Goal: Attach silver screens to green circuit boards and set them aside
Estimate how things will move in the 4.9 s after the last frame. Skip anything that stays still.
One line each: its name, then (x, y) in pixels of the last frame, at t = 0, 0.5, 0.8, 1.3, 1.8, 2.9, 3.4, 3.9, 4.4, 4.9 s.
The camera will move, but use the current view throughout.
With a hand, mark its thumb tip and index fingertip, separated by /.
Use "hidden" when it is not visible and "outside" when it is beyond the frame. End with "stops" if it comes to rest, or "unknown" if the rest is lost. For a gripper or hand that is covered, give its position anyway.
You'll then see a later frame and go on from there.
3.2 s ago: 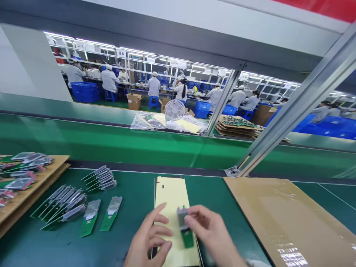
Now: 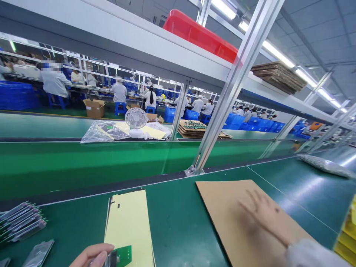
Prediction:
green circuit board with silver screen: hidden hidden hidden (125, 257) (173, 196) (171, 199) stops
green circuit board with silver screen: (37, 257) (37, 257) (37, 257) (37, 257) (48, 247) outside outside outside outside (101, 254)
large brown cardboard sheet: (250, 226) (248, 210) (201, 203) stops
black adhesive strip: hidden hidden hidden hidden hidden hidden hidden hidden (142, 258) (120, 251)
right hand: (247, 195)/(252, 188) (222, 190)/(225, 183) (205, 189)/(205, 186) (121, 257)/(121, 255) (171, 195)/(175, 196) unknown

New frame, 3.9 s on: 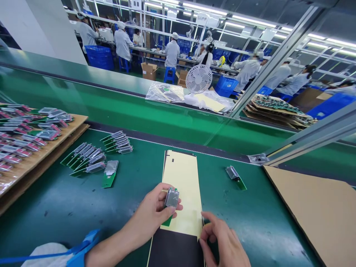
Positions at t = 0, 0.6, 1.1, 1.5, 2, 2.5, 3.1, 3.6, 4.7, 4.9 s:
green circuit board with silver screen: (170, 205) (173, 204) (176, 192) (179, 197) (179, 197) (177, 199) (176, 201) (176, 206) (177, 202) (178, 204)
black adhesive strip: hidden (207, 214) (191, 198) (185, 200) (179, 202) (177, 203) (176, 207) (177, 210) (179, 205) (180, 208)
left hand: (181, 204)/(176, 193) (186, 205)/(181, 188) (182, 203)/(178, 171) (181, 215)/(181, 176) (181, 215)/(182, 177) (180, 200)/(179, 183) (179, 201)/(181, 185) (175, 205)/(180, 184) (181, 200)/(177, 186) (182, 204)/(179, 188)
right hand: (207, 234)/(200, 215) (213, 206)/(218, 196) (198, 194)/(201, 185) unknown

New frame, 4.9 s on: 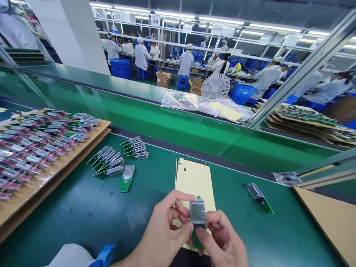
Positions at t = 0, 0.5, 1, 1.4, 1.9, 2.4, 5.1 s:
green circuit board with silver screen: (198, 221) (225, 201) (256, 194) (256, 194) (260, 200) stops
green circuit board with silver screen: (127, 178) (127, 178) (127, 178) (127, 178) (127, 178) (127, 178) (147, 187)
left hand: (201, 222)/(197, 203) (192, 205)/(185, 182) (189, 203)/(189, 193) (183, 203)/(187, 202) (174, 208)/(190, 204) (174, 208)/(189, 206) (140, 192)/(151, 182)
right hand: (198, 219)/(201, 222) (225, 202)/(230, 206) (255, 192)/(262, 187) (257, 193)/(265, 183) (192, 247)/(183, 220) (187, 232)/(177, 216) unknown

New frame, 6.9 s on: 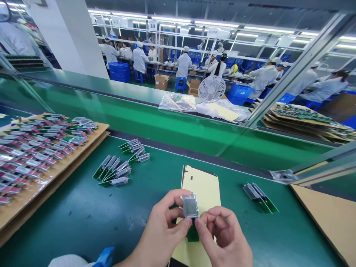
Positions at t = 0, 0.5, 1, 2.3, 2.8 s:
left hand: (197, 218)/(194, 197) (194, 211)/(191, 192) (196, 219)/(194, 194) (199, 222)/(196, 198) (200, 222)/(198, 198)
right hand: (198, 215)/(209, 214) (197, 215)/(199, 208) (197, 218)/(197, 220) stops

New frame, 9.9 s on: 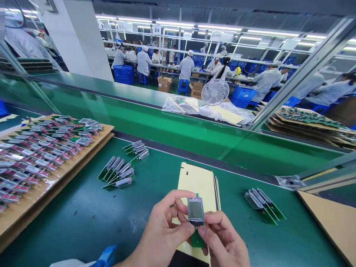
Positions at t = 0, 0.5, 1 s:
green circuit board with silver screen: (196, 220) (198, 223) (201, 225)

